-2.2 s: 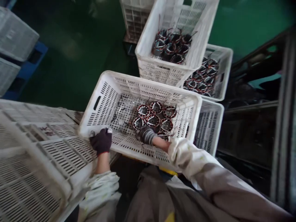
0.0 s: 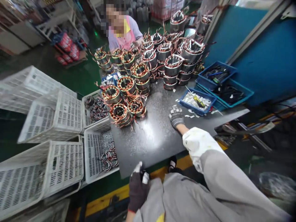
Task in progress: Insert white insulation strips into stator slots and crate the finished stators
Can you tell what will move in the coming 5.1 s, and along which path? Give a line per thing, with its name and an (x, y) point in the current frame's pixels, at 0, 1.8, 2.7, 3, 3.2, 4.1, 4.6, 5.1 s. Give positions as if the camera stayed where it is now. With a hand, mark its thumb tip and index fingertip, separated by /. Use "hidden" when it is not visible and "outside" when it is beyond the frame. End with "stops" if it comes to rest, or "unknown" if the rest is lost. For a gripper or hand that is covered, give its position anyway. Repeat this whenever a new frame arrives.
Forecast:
copper-wound stator: (173, 65) (163, 77) (164, 105) (164, 106) (164, 105) (166, 97) (167, 101) (169, 105)
copper-wound stator: (171, 77) (164, 87) (169, 112) (167, 112) (168, 111) (170, 105) (172, 108) (174, 110)
copper-wound stator: (170, 85) (166, 94) (171, 115) (170, 115) (171, 115) (175, 110) (177, 111) (179, 113)
left hand: (141, 175)/(139, 165) (173, 82)/(166, 80) (176, 110)/(167, 109) (174, 114)/(167, 113) (174, 115)/(167, 112) (175, 91)/(166, 99) unknown
right hand: (166, 119)/(165, 113) (166, 108)/(164, 109) (191, 125)/(187, 127) unknown

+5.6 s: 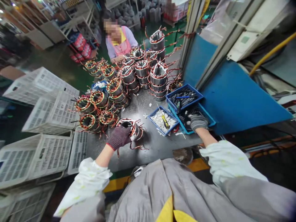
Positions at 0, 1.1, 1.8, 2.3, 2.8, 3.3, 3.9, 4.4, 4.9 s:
copper-wound stator: (127, 129) (120, 128) (125, 129) (126, 126) (128, 127) stops
left hand: (132, 136)/(130, 131) (127, 128)/(132, 124) (128, 123)/(130, 121) (127, 122)/(127, 120) stops

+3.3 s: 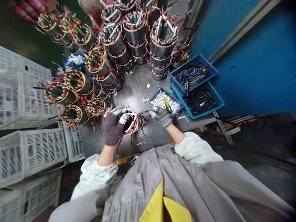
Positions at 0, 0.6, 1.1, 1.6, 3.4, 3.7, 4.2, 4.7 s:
copper-wound stator: (129, 122) (130, 121) (130, 121) (129, 121) (121, 127) (127, 124) (123, 125) (123, 125)
thin black insertion tool: (146, 112) (141, 113) (143, 111) (141, 114) (133, 107) hidden hidden hidden
left hand: (125, 115)/(124, 111) (124, 115)/(124, 111) (124, 114)/(124, 111) (123, 114)/(123, 110) (86, 130)/(85, 122) (122, 133)/(125, 129) (115, 131)/(115, 125) (114, 127)/(108, 119)
right hand: (148, 112)/(145, 111) (143, 110)/(141, 110) (142, 109)/(141, 110) (143, 109)/(142, 110) (127, 104)/(128, 108) (132, 131)/(133, 129) (135, 132)/(135, 127) unknown

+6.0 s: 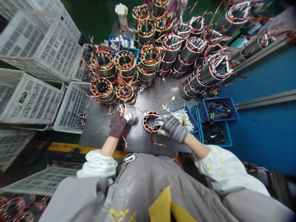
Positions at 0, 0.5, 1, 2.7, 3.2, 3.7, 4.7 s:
copper-wound stator: (135, 119) (120, 120) stops
copper-wound stator: (151, 121) (153, 122) (153, 121) (153, 121) (140, 107) (136, 109) (136, 109)

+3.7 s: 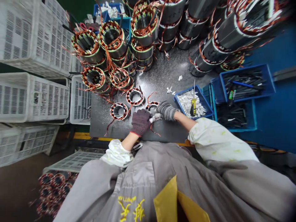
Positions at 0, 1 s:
left hand: (153, 117)/(150, 114) (150, 108)/(148, 107)

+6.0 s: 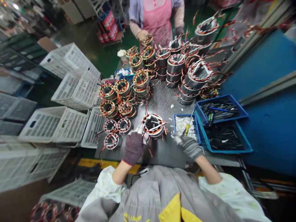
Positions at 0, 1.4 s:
left hand: (143, 139)/(145, 130) (148, 124)/(146, 118)
right hand: (176, 139)/(174, 136) (166, 121)/(161, 123)

